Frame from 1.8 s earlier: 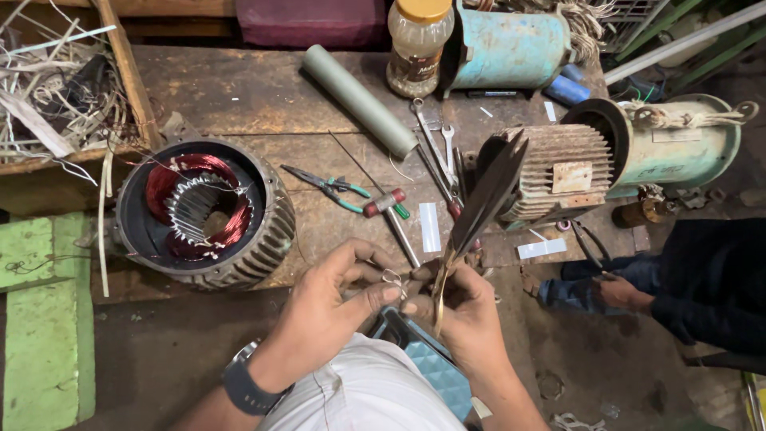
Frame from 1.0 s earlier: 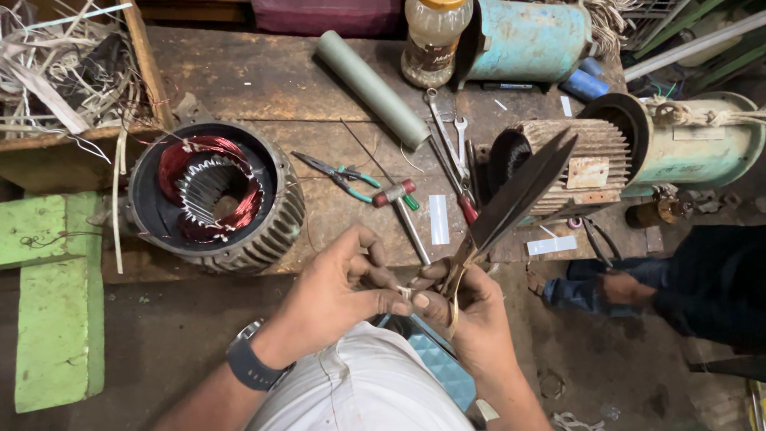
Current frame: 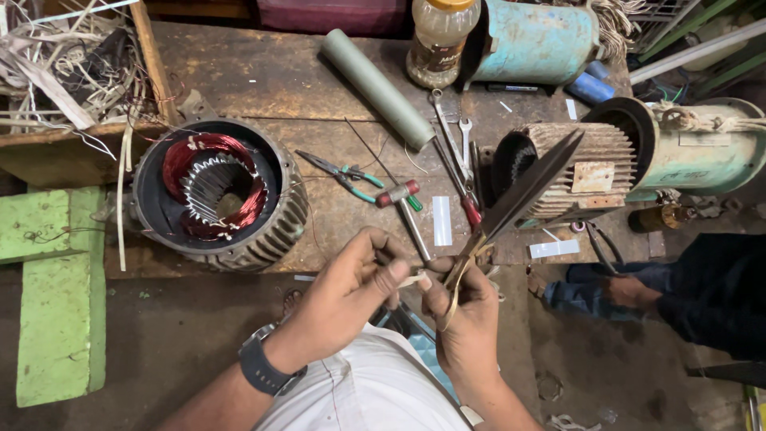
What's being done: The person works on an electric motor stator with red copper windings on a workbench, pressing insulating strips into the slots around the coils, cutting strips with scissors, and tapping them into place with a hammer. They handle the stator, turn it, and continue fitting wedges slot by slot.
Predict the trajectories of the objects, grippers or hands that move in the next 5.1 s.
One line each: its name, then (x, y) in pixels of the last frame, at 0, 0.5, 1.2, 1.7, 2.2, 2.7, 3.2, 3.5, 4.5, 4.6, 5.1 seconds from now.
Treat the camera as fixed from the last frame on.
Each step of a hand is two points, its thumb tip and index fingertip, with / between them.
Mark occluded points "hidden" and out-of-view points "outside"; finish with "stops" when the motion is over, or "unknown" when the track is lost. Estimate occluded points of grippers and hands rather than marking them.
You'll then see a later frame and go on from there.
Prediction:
large brass-handled scissors: (499, 223) (500, 224) (441, 304) (450, 323) (451, 319) (448, 323) (451, 323) (457, 307) (437, 216) stops
length of white cotton binding tape: (410, 280) (417, 273) (371, 260) (373, 288) (380, 286) (381, 271) (383, 257) (384, 249) (412, 257) (416, 255) (428, 262)
left hand: (404, 271)/(405, 259) (408, 274)/(408, 268) (366, 264)/(363, 248) (368, 289)/(368, 278) (371, 295)/(375, 271) (395, 316)/(402, 299) (397, 319)/(409, 301) (391, 267)/(387, 247) (406, 274)/(404, 259) (412, 274)/(400, 254) (413, 253)/(411, 252)
right hand: (425, 283)/(433, 268) (423, 284)/(432, 270) (476, 381)/(460, 352) (506, 395)/(501, 352) (523, 385)/(499, 360) (512, 395)/(492, 360) (504, 390)/(506, 357) (492, 367)/(481, 335) (420, 264)/(424, 253) (423, 263)/(426, 255) (428, 270)/(431, 258)

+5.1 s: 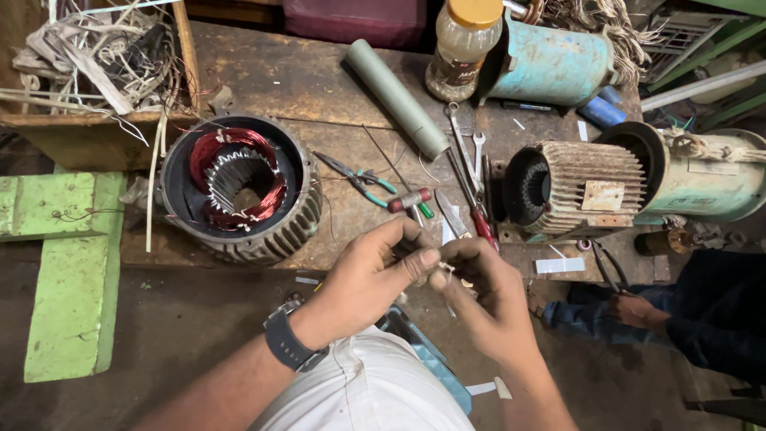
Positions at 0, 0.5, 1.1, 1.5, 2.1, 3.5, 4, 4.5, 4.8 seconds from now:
length of white cotton binding tape: (443, 267) (454, 226) (422, 192) (317, 127) (356, 200) (371, 141) (270, 237) (186, 304) (224, 248)
left hand: (430, 257)/(427, 256) (459, 239)/(440, 226) (406, 89)/(406, 90) (327, 95)/(326, 93) (347, 169)/(325, 161) outside unknown
right hand: (441, 276)/(446, 264) (459, 256)/(468, 235) (423, 210)/(412, 205) (428, 222)/(430, 200) (387, 252)/(366, 216) (429, 255)/(425, 255) (650, 407)/(619, 383) (386, 350)/(392, 328) (385, 271)/(379, 263)

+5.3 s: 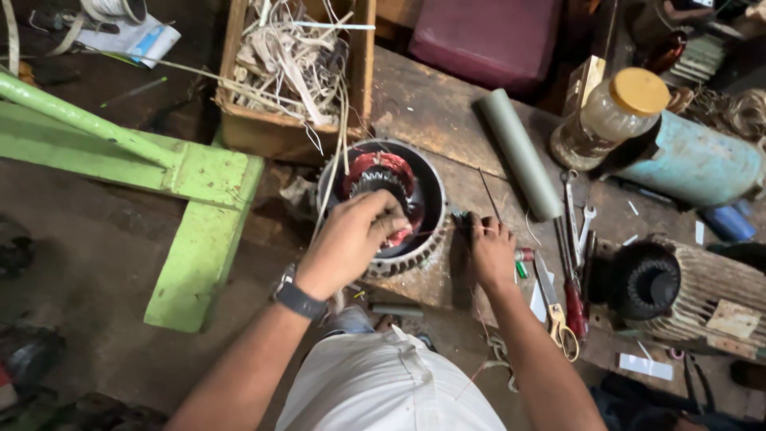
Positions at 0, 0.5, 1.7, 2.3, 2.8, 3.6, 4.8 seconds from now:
length of white cotton binding tape: (401, 224) (393, 220) (401, 266) (389, 278) (401, 216) (387, 265) (397, 250)
green-handled long-nose pliers: (464, 220) (616, 329) (494, 331) (493, 368) (538, 348) (457, 273) (501, 343)
left hand: (390, 218)/(385, 213) (385, 220)/(389, 221) (377, 232)/(360, 239) (370, 287)/(376, 282) (384, 211)/(381, 210) (393, 248)/(400, 250) (388, 256)/(392, 250)
right hand: (465, 231)/(472, 199) (639, 323)/(616, 300) (536, 368)/(509, 317) (515, 402)/(502, 341) (541, 379)/(545, 330) (493, 297)/(462, 254) (497, 348)/(493, 323)

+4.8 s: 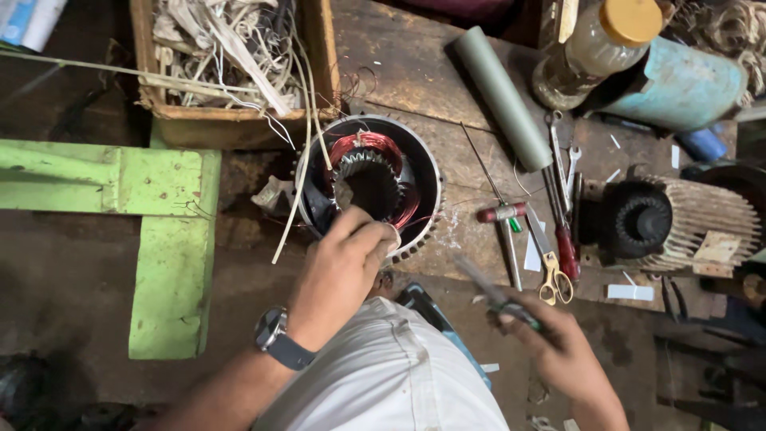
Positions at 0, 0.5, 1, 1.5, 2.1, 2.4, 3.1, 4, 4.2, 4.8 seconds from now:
length of white cotton binding tape: (393, 238) (413, 239) (410, 239) (392, 234) (443, 247) (423, 236) (405, 246) (391, 257) stops
green-handled long-nose pliers: (503, 303) (465, 234) stops
small red-tipped hammer with steel handle: (506, 235) (506, 235) (506, 235) (506, 235) (506, 235) (499, 229) (438, 221) (436, 157) (427, 206) (472, 213)
left hand: (384, 246)/(387, 238) (393, 227)/(383, 220) (372, 217)/(370, 206) (389, 178)/(379, 189) (374, 221)/(350, 210) (387, 232)/(368, 222) (363, 272)/(359, 253) (367, 287)/(360, 273) (361, 285)/(361, 276) (370, 301)/(352, 271)
right hand: (501, 310)/(493, 285) (452, 255)/(463, 231) (440, 251)/(432, 261) (418, 251)/(414, 263) (533, 248)/(525, 244) (501, 258)/(514, 231) (500, 289)/(477, 236) (483, 232)/(443, 174) (498, 259)/(458, 203) (539, 281)/(520, 248)

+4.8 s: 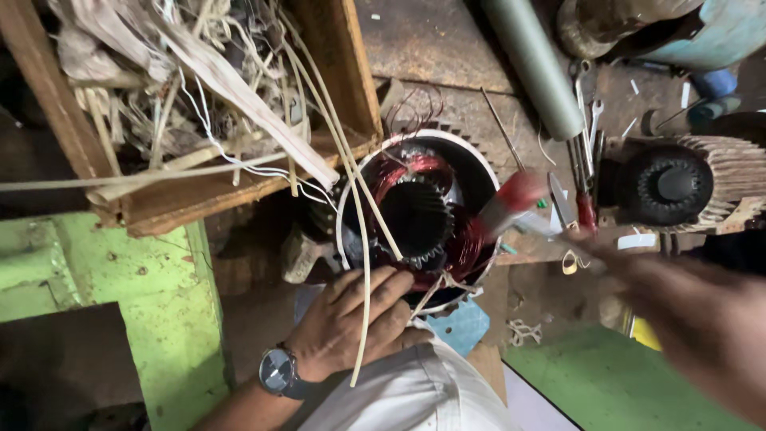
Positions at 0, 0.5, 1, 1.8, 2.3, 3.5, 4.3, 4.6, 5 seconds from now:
length of white cotton binding tape: (440, 283) (427, 294) (429, 287) (436, 269) (440, 260) (429, 254) (435, 284) (444, 293) (446, 298)
small red-tipped hammer with steel handle: (527, 217) (444, 263) (538, 221) (545, 197) (526, 189) stops
left hand: (427, 334)/(403, 307) (427, 323)/(395, 307) (424, 320)/(394, 306) (417, 273)/(404, 262) (427, 253)/(405, 243) (421, 164)/(411, 175) (450, 317)/(440, 301) (479, 349)/(461, 329) (468, 325)/(446, 308)
right hand: (618, 297)/(592, 260) (531, 323)/(522, 292) (559, 315)/(551, 283) (541, 245)/(557, 212) (508, 219)/(518, 205) (445, 314)/(449, 301) (467, 311)/(459, 299) (449, 303)/(428, 284) (446, 295)/(425, 270)

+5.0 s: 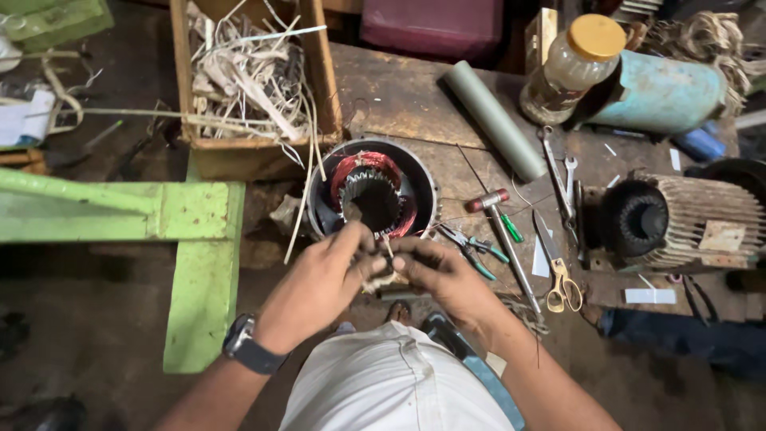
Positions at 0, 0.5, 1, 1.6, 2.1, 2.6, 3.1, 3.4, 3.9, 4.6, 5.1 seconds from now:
large brass-handled scissors: (555, 263) (555, 263) (555, 263) (555, 263) (555, 263) (556, 263) (490, 282) (411, 250) (460, 278) (565, 271) (570, 274)
length of white cotton binding tape: (385, 263) (413, 269) (405, 259) (392, 250) (385, 283) (344, 266) (354, 256) (379, 252) (369, 287) (508, 289) (493, 250)
left hand: (385, 266)/(373, 255) (383, 271)/(394, 256) (377, 270)/(388, 259) (367, 258)/(348, 256) (390, 273)/(407, 252) (360, 275)/(352, 269) (363, 279)/(353, 275) (388, 290)/(381, 287) (372, 312)/(365, 305) (682, 222)/(692, 183) (331, 249)/(316, 220)
right hand: (395, 273)/(384, 256) (408, 281)/(413, 257) (411, 253)/(408, 259) (410, 257)/(410, 247) (435, 290)/(434, 271) (557, 292)/(573, 288) (507, 329)/(521, 292) (438, 300)/(452, 261) (494, 313)/(495, 296) (563, 301)/(571, 297) (561, 294)/(565, 284)

